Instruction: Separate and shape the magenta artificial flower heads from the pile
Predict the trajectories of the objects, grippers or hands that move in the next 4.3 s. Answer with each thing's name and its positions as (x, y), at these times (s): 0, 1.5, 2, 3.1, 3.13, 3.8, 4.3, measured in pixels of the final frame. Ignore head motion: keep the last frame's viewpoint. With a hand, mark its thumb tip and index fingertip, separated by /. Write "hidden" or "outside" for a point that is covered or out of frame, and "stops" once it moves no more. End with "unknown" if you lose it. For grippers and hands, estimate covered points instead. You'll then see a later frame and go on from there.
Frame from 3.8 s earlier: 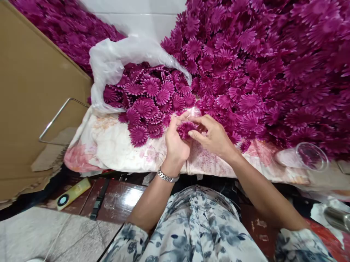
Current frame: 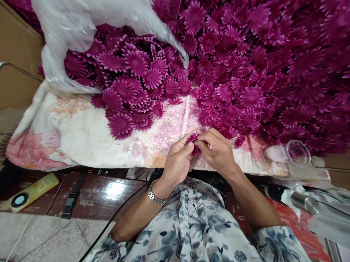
stack of magenta fabric flower heads: (194, 143) (199, 137) (197, 121) (210, 109) stops
left hand: (198, 140)/(198, 131) (201, 136)/(203, 126) (197, 120)/(199, 110) (213, 106)/(212, 96) (212, 106)/(212, 96) (211, 103)/(211, 94) (205, 105)/(210, 94)
right hand: (197, 140)/(196, 145) (202, 135)/(201, 141) (211, 114)/(212, 107) (220, 102)/(219, 106) (227, 99)/(225, 102) (225, 99)/(223, 104) (209, 109)/(213, 102)

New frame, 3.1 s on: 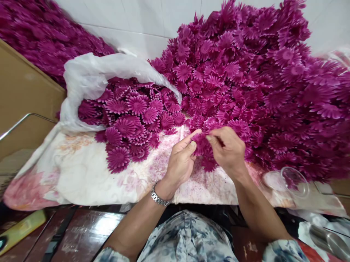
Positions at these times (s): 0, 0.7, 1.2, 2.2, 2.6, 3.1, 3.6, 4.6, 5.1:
stack of magenta fabric flower heads: (200, 143) (199, 143) (198, 143) (194, 143) (197, 148) (196, 145) (194, 145) (192, 148) (196, 152)
left hand: (200, 142)/(200, 131) (199, 140)/(200, 130) (195, 140)/(198, 130) (188, 139)/(193, 129) (197, 147)/(199, 135) (192, 142)/(196, 132) (193, 145)/(195, 134) (188, 146)/(193, 138) (196, 150)/(197, 144)
right hand: (213, 135)/(212, 137) (211, 135)/(211, 138) (198, 143)/(202, 136) (264, 122)/(256, 112) (195, 145)/(196, 148) (223, 129)/(225, 122) (236, 120)/(233, 123) (233, 124)/(236, 112) (201, 148)/(197, 150)

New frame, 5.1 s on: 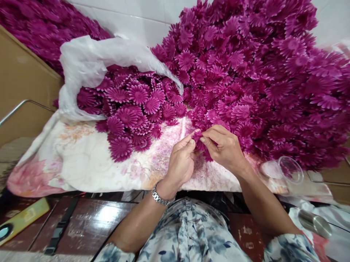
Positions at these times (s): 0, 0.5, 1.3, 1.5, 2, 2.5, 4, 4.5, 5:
stack of magenta fabric flower heads: (199, 141) (192, 138) (195, 141) (192, 142) (187, 146) (196, 151) hidden hidden (171, 146)
left hand: (199, 139)/(200, 133) (190, 135)/(191, 128) (196, 140)/(196, 132) (198, 143)/(196, 134) (189, 137)/(189, 144) (193, 147)/(195, 143) (165, 140)/(162, 112) (173, 126)/(187, 117) (162, 131)/(174, 125)
right hand: (204, 137)/(200, 139) (243, 108)/(241, 100) (200, 140)/(198, 137) (200, 143)/(196, 140) (203, 151)/(199, 151) (197, 151)/(200, 150) unknown

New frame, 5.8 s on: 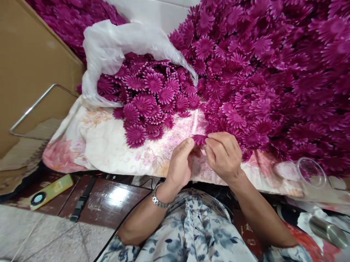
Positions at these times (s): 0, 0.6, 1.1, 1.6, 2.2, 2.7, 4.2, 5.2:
stack of magenta fabric flower heads: (199, 140) (200, 146) (198, 149) (198, 149) (194, 152) (198, 148) (194, 155) (202, 156)
left hand: (193, 138)/(198, 144) (201, 150)/(200, 151) (197, 151)/(194, 153) (199, 150)/(199, 155) (195, 152)/(194, 154) (197, 154)/(194, 146) (199, 155)/(194, 160) (199, 153)/(196, 167)
right hand: (207, 145)/(202, 144) (199, 150)/(207, 150) (214, 142)/(213, 144) (197, 151)/(202, 151) (200, 151)/(199, 153) (197, 149)/(201, 153) (198, 159)/(204, 161) (204, 157)/(204, 156)

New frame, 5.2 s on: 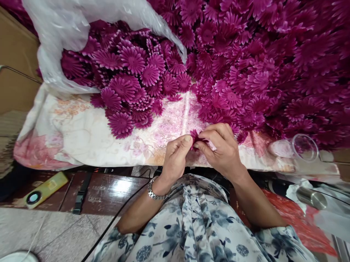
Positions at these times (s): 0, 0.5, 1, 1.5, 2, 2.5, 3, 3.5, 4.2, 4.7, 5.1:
stack of magenta fabric flower heads: (195, 140) (195, 144) (192, 139) (193, 140) (192, 140) (189, 139) (187, 133) (192, 139) stops
left hand: (191, 136)/(189, 152) (192, 144)/(192, 153) (192, 141)/(190, 153) (187, 141)/(181, 155) (185, 142)/(176, 157) (187, 143)/(178, 156) (188, 141)/(189, 143) (195, 144)/(193, 141) (188, 135)/(184, 151) (188, 135)/(185, 151) (195, 148)/(193, 147)
right hand: (196, 141)/(197, 140) (205, 136)/(202, 139) (198, 141)/(199, 137) (221, 121)/(223, 110) (201, 135)/(201, 137) (194, 140)/(193, 143) (198, 139)/(196, 130) (197, 142)/(198, 146) (187, 149)/(196, 149) (192, 145)/(194, 140) (199, 140)/(197, 142)

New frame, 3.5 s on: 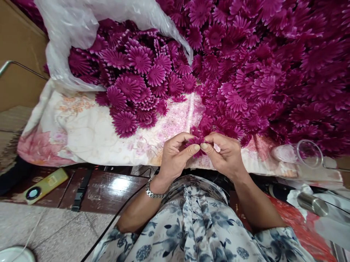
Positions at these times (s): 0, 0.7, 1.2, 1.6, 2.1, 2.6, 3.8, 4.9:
stack of magenta fabric flower heads: (197, 140) (198, 142) (196, 144) (197, 142) (195, 142) (197, 143) (187, 142) (199, 141)
left hand: (201, 146)/(198, 143) (194, 137)/(188, 153) (194, 137)/(189, 152) (200, 150)/(198, 149) (191, 141)/(191, 146) (195, 147)/(193, 144) (191, 140)/(182, 141) (195, 139)/(193, 144)
right hand: (202, 144)/(203, 148) (192, 151)/(200, 151) (197, 147)/(199, 142) (204, 142)/(202, 144) (201, 142)/(200, 146) (204, 144)/(205, 151) (229, 125)/(228, 127) (208, 139)/(206, 144)

